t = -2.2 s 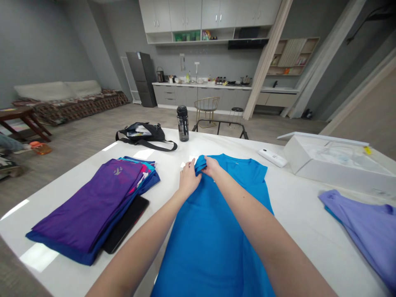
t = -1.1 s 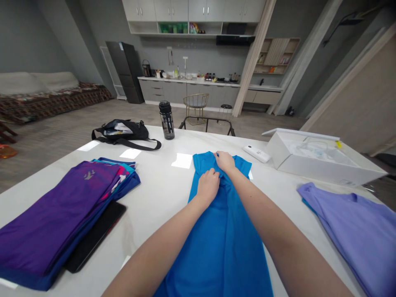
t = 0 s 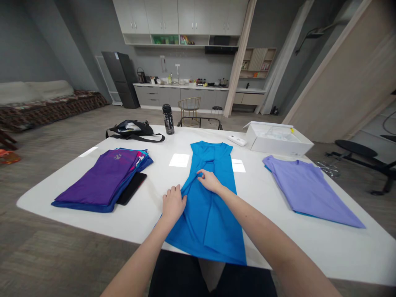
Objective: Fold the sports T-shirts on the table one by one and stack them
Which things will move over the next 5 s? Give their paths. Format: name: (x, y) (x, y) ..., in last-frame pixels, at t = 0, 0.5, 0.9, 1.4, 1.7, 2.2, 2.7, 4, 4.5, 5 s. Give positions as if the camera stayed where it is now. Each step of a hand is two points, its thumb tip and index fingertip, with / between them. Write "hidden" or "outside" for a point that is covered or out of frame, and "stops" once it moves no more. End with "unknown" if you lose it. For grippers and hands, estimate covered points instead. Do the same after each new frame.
plain blue T-shirt: (210, 198) (209, 195) (211, 194) (214, 191) (214, 191) (214, 190) (216, 189) (212, 181) (212, 181) (213, 188)
left hand: (184, 195)/(181, 187) (173, 211)/(172, 211) (197, 240)/(205, 233) (215, 250)/(220, 245) (221, 257)/(225, 252) (217, 247)/(219, 224) (217, 234)/(223, 218) (208, 143)/(208, 142) (200, 145)/(194, 140) (215, 171)/(213, 162)
right hand: (198, 179)/(196, 174) (185, 181)/(189, 183) (201, 184)/(203, 180) (207, 193)/(209, 184) (211, 199)/(212, 196) (223, 247)/(217, 228) (235, 243)/(228, 234) (217, 145)/(217, 145) (217, 147)/(219, 145) (214, 170)/(212, 163)

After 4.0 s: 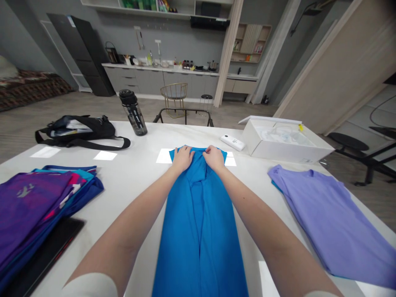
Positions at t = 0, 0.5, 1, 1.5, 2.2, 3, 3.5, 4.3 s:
plain blue T-shirt: (199, 210) (199, 212) (201, 239) outside outside outside (202, 194) (200, 184)
left hand: (194, 151)/(193, 149) (181, 155)/(173, 147) (202, 203)/(200, 185) outside outside outside (205, 153)/(208, 156) (192, 146)/(192, 144)
right hand: (206, 153)/(206, 153) (206, 157)/(209, 153) (202, 200)/(199, 186) outside outside outside (214, 159)/(210, 158) (208, 150)/(207, 146)

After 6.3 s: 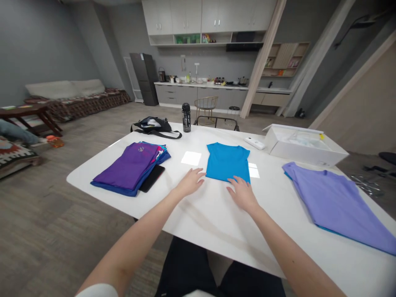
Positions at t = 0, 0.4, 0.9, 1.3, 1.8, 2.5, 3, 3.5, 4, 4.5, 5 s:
plain blue T-shirt: (228, 162) (228, 162) (228, 162) (228, 162) (228, 164) (229, 164) (277, 154) outside (336, 207) (325, 209) (329, 201)
left hand: (203, 180)/(207, 175) (144, 169)/(143, 163) (136, 171)/(137, 173) (152, 171)/(153, 168) (218, 151)/(217, 145) (222, 144)/(219, 144) (261, 130)/(261, 128) outside/(393, 151) (313, 165)/(313, 165) (315, 172)/(317, 166) (330, 212)/(328, 200)
right hand: (229, 187)/(228, 181) (197, 194)/(195, 196) (175, 193)/(173, 196) (193, 181)/(192, 183) (241, 155)/(249, 151) (242, 148)/(242, 147) (325, 144)/(322, 138) outside (365, 177)/(361, 175) (341, 177)/(347, 170) (348, 212)/(351, 204)

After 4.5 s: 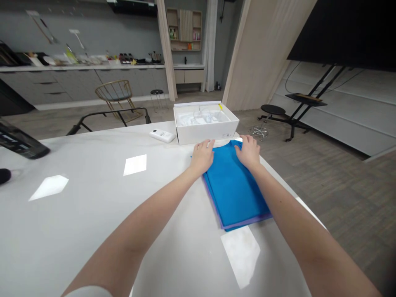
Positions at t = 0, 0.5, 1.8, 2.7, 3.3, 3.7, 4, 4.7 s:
purple T-shirt with pink-striped sleeve: hidden hidden outside outside (80, 235) outside (65, 294) (77, 250)
left hand: (214, 154)/(214, 145) (226, 210)/(224, 189) unknown
right hand: (235, 148)/(237, 139) (243, 190)/(244, 177) outside unknown

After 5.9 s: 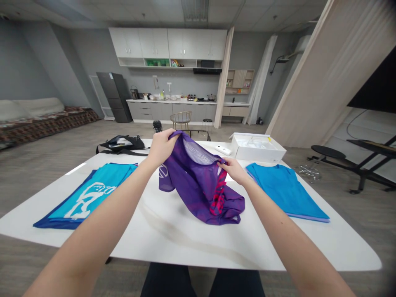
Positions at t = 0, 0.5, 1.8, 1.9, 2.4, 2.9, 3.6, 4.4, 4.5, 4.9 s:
purple T-shirt with pink-striped sleeve: (198, 181) (196, 185) (202, 201) (201, 199) (201, 200) (200, 205) (200, 200) (196, 193) stops
left hand: (179, 134)/(181, 137) (160, 134)/(162, 139) (187, 153)/(183, 156) (187, 153)/(183, 156) (180, 159)/(175, 160) (162, 160)/(161, 162) (163, 156)/(163, 154) (187, 158)/(183, 155) (186, 158)/(183, 154) (190, 160)/(188, 157)
right hand: (217, 163)/(216, 165) (254, 147)/(251, 153) (216, 154)/(218, 155) (214, 155)/(216, 156) (220, 157)/(222, 156) (226, 170)/(229, 167) (227, 167)/(230, 164) (207, 158)/(211, 155) (215, 156)/(218, 155) (231, 164)/(234, 165)

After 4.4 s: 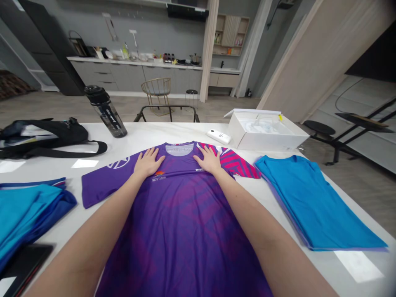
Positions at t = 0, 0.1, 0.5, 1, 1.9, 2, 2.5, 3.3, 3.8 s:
purple T-shirt with pink-striped sleeve: (183, 214) (184, 214) (185, 217) (190, 217) (189, 217) (190, 216) (189, 217) (186, 223) (180, 233)
left hand: (164, 157)/(158, 149) (163, 157)/(158, 148) (170, 161)/(166, 154) (174, 164)/(170, 156) (174, 164)/(170, 156) unknown
right hand: (198, 154)/(202, 147) (210, 150)/(213, 147) (234, 160)/(238, 162) (234, 156)/(231, 160) (249, 151)/(253, 145) (249, 151)/(252, 144) (247, 156)/(244, 154) (223, 164)/(226, 155) (231, 162)/(234, 157)

